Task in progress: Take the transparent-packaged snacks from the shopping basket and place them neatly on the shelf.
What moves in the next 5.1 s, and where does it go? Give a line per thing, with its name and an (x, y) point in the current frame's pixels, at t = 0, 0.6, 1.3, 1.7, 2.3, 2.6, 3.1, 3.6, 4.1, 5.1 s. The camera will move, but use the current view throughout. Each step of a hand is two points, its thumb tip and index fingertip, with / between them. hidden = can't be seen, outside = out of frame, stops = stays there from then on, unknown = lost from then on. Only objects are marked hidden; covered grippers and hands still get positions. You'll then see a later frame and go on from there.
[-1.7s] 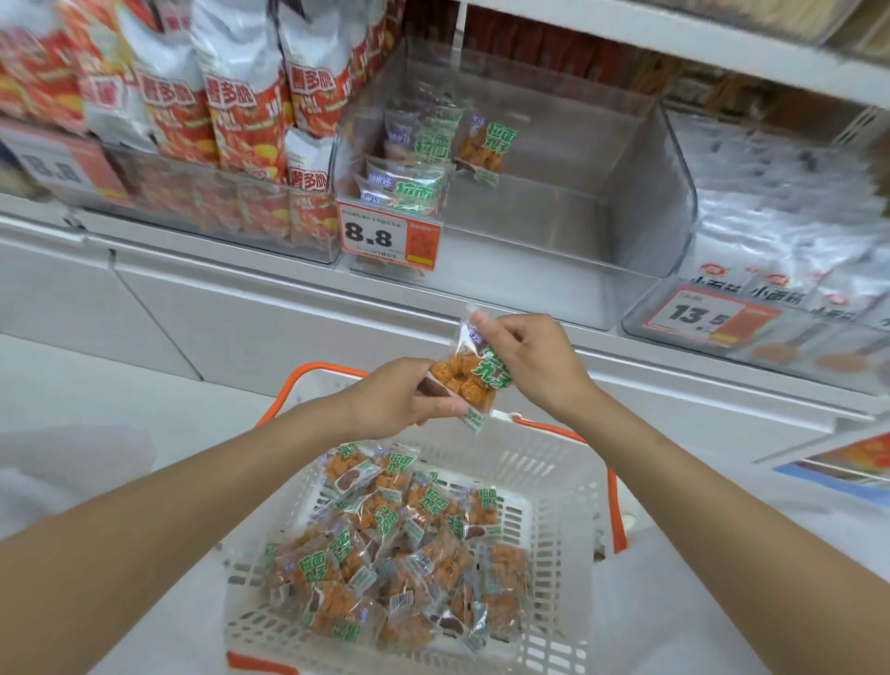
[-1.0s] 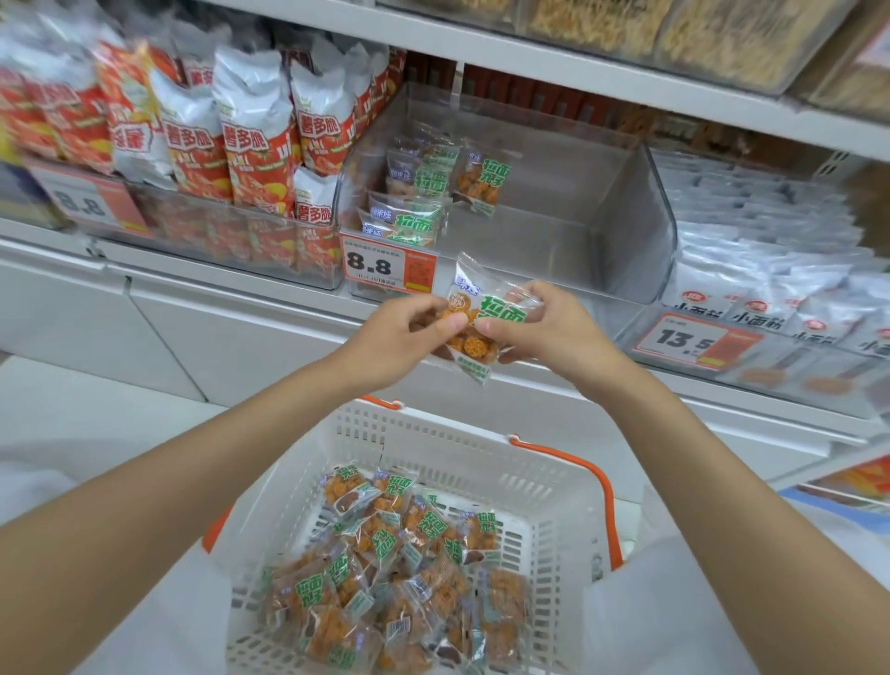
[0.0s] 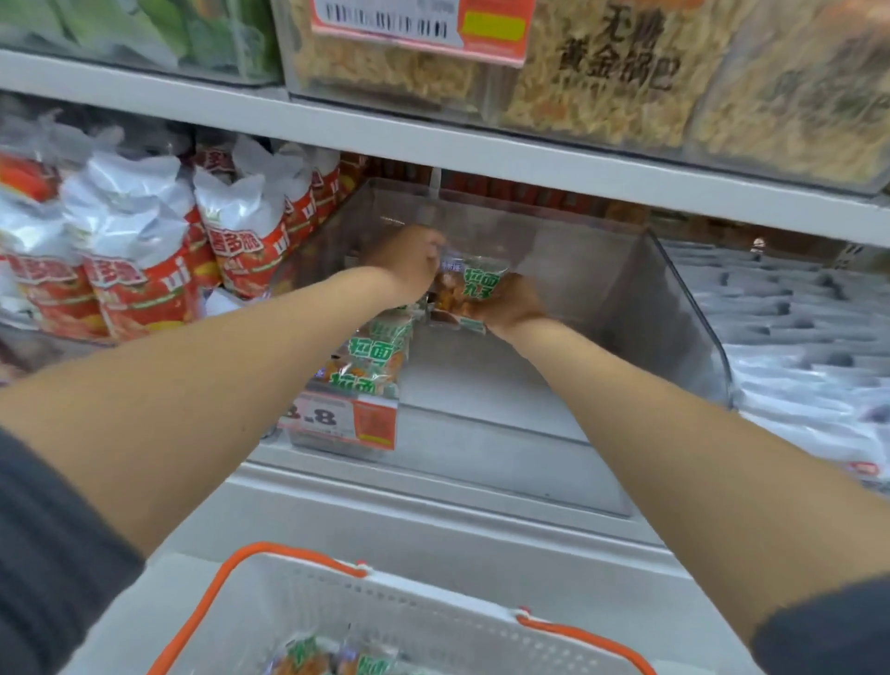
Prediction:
clear snack packet with green label: outside outside outside outside hidden hidden hidden outside (435, 641) (471, 509)
left hand: (429, 254)/(446, 251) (442, 252)/(445, 237) (422, 502)/(410, 497) (347, 665)/(348, 663) outside outside outside outside/(430, 654) (446, 615)/(456, 614) (446, 502)/(449, 480)
right hand: (455, 302)/(476, 301) (466, 319)/(510, 292) (470, 497)/(453, 481) outside/(437, 672) outside outside outside outside (450, 499)/(510, 584) (477, 527)/(487, 480)

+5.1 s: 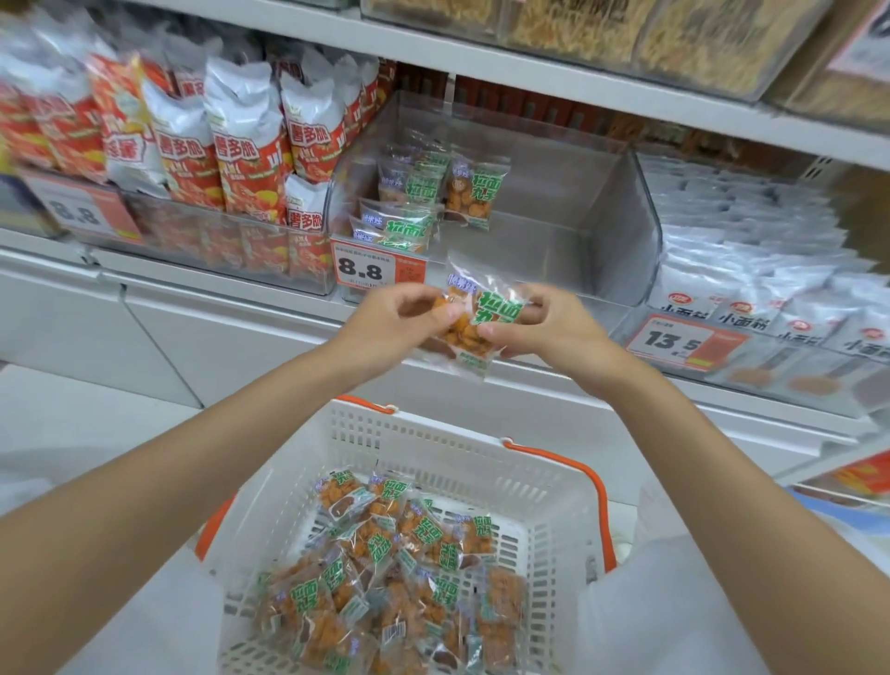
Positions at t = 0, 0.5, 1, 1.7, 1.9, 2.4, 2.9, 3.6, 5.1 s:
clear snack packet with green label: (477, 316) (495, 187) (476, 200) stops
clear snack packet with green label: (423, 533) (423, 533) (423, 533) (423, 533) (423, 533) (423, 533) (419, 529) (430, 419) (475, 221)
left hand: (461, 313)/(462, 309) (489, 177)/(477, 164) (444, 170)/(453, 157) (462, 202)/(464, 197) (469, 258)/(466, 254) (396, 461)/(398, 472) (390, 513)/(392, 523) (450, 444)/(415, 368) (474, 189)/(467, 183)
right hand: (480, 334)/(487, 314) (500, 207)/(513, 191) (467, 215)/(479, 213) (504, 221)/(497, 215) (511, 261)/(501, 255) (461, 456)/(446, 451) (428, 542)/(448, 502) (460, 403)/(451, 403) (484, 231)/(490, 230)

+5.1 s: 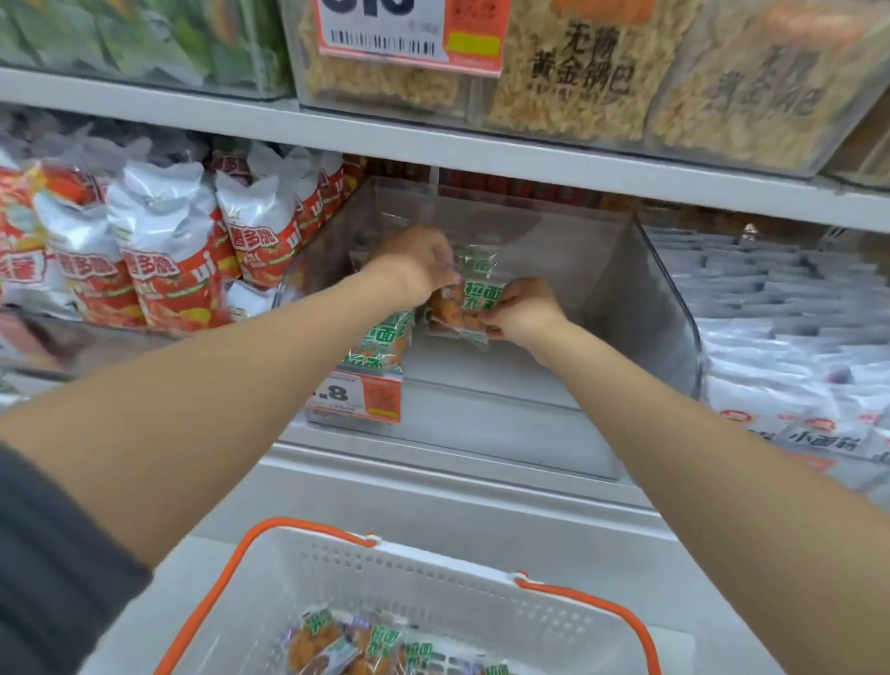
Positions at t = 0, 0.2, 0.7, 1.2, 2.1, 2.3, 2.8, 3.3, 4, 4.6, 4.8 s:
clear snack packet with green label: outside outside outside outside hidden hidden outside (438, 583) (464, 431) (453, 326) (450, 322)
left hand: (461, 275)/(451, 269) (450, 277)/(447, 269) (430, 261)/(425, 242) (427, 429)/(418, 426) outside outside outside/(352, 664) (413, 539)/(398, 560) (410, 449)/(426, 454) (435, 286)/(433, 274) (427, 282)/(430, 276)
right hand: (475, 321)/(482, 320) (445, 333)/(471, 320) (447, 330)/(480, 324) (476, 449)/(461, 439) outside/(466, 671) outside/(466, 647) outside/(466, 668) (436, 546)/(463, 567) (488, 443)/(498, 440) (457, 330)/(478, 314) (441, 345)/(475, 318)

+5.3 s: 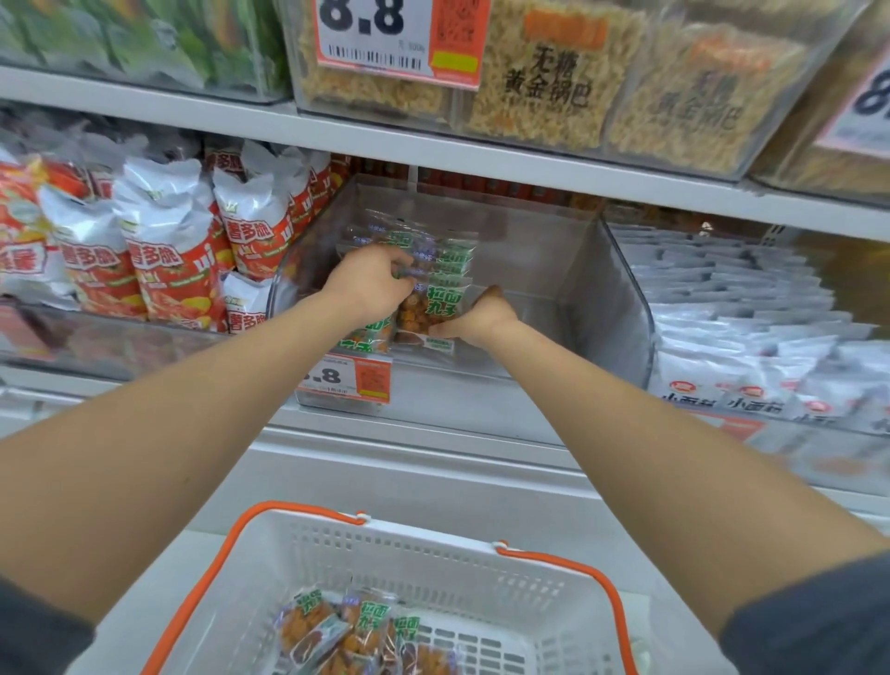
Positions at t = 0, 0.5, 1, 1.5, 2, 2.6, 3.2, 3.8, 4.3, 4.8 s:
clear snack packet with green label: outside outside outside outside outside (437, 572) (455, 528) (425, 424) (416, 418) (415, 392)
left hand: (413, 277)/(410, 261) (424, 356)/(415, 354) (351, 585)/(361, 580) (385, 663)/(389, 651) (377, 661)/(381, 644) (433, 567)/(424, 558) (450, 505)/(445, 535) (410, 418)/(421, 437) (398, 419)/(393, 361) (366, 359)/(378, 375)
right hand: (424, 327)/(489, 293) (467, 375)/(466, 359) (463, 611)/(452, 606) outside outside (415, 500)/(438, 552) (444, 416)/(500, 464) (440, 462)/(445, 442) (445, 423)/(460, 371) (442, 414)/(449, 408)

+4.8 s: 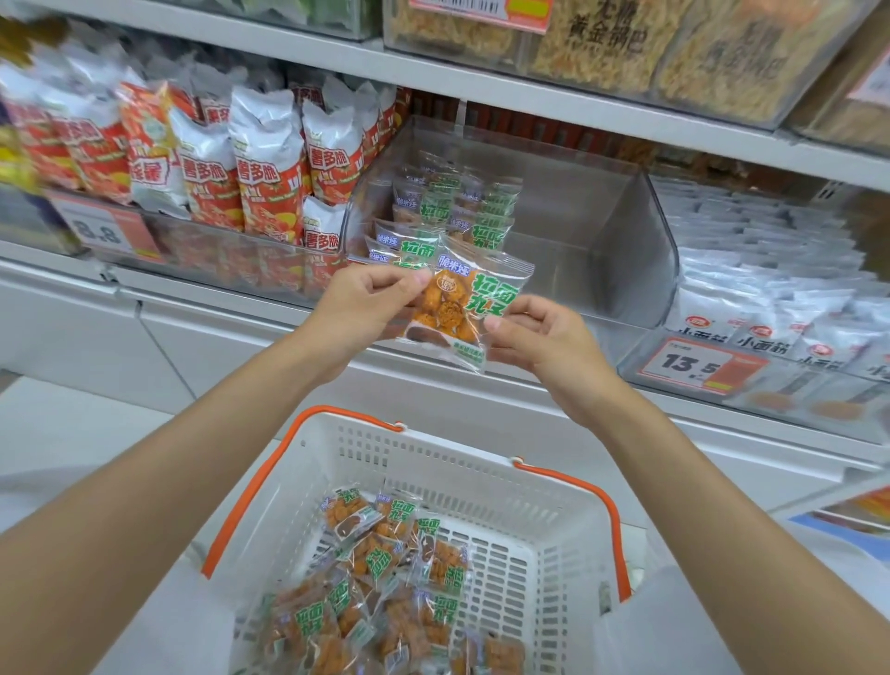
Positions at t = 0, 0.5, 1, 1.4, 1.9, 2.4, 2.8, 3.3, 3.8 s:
clear snack packet with green label: (466, 302) (484, 259) (483, 257) (475, 264) stops
clear snack packet with green label: (373, 560) (373, 560) (373, 560) (373, 560) (373, 560) (373, 560) (373, 560) (408, 520) (452, 397)
left hand: (427, 273)/(436, 287) (455, 247)/(462, 243) (468, 232)/(461, 226) (461, 229)/(454, 210) (459, 320)/(450, 319) (383, 489)/(384, 478) (367, 503)/(369, 493) (387, 494)/(394, 450) (472, 430)/(464, 411)
right hand: (485, 326)/(491, 321) (499, 294)/(510, 281) (489, 278)/(511, 278) (483, 286)/(506, 271) (516, 323)/(504, 308) (438, 543)/(440, 533) (381, 559)/(394, 575) (433, 493)/(425, 480) (458, 353)/(496, 382)

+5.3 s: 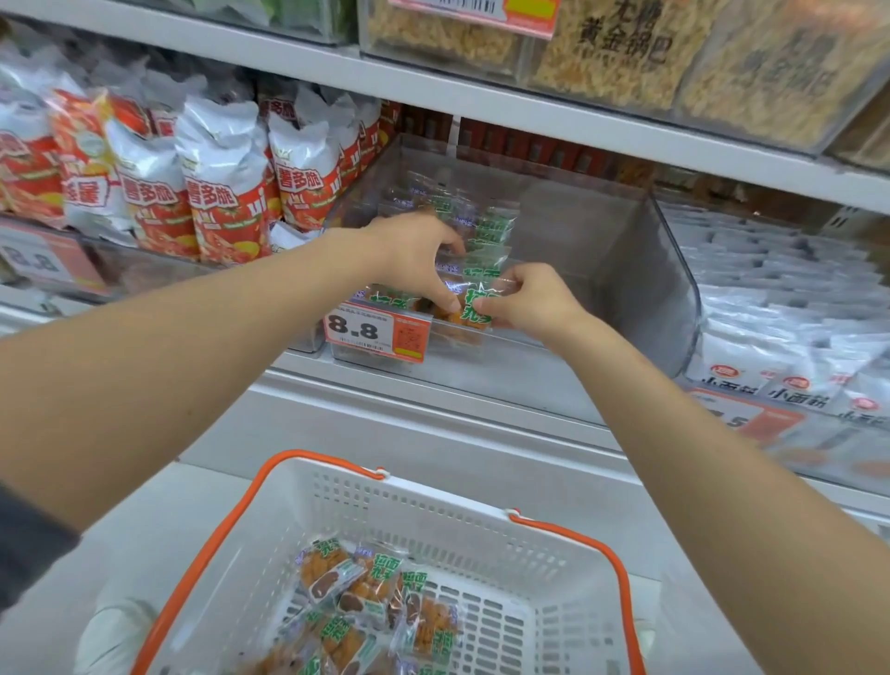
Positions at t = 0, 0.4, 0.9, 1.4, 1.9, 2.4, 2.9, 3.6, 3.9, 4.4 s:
clear snack packet with green label: outside outside outside outside outside outside outside (462, 485) (447, 442) (456, 446)
left hand: (464, 310)/(462, 250) (451, 303)/(453, 270) (453, 301)/(446, 272) (439, 287)/(438, 285) (369, 543)/(371, 539) (357, 589)/(349, 582) (363, 604)/(363, 590) (468, 471)/(470, 462) (457, 421)/(454, 411) (445, 412)/(450, 396)
right hand: (471, 304)/(492, 296) (459, 317)/(486, 319) (467, 322)/(497, 309) (501, 314)/(502, 311) (431, 562)/(430, 553) outside outside (490, 410)/(473, 480) (476, 391)/(470, 436) (457, 457)/(460, 435)

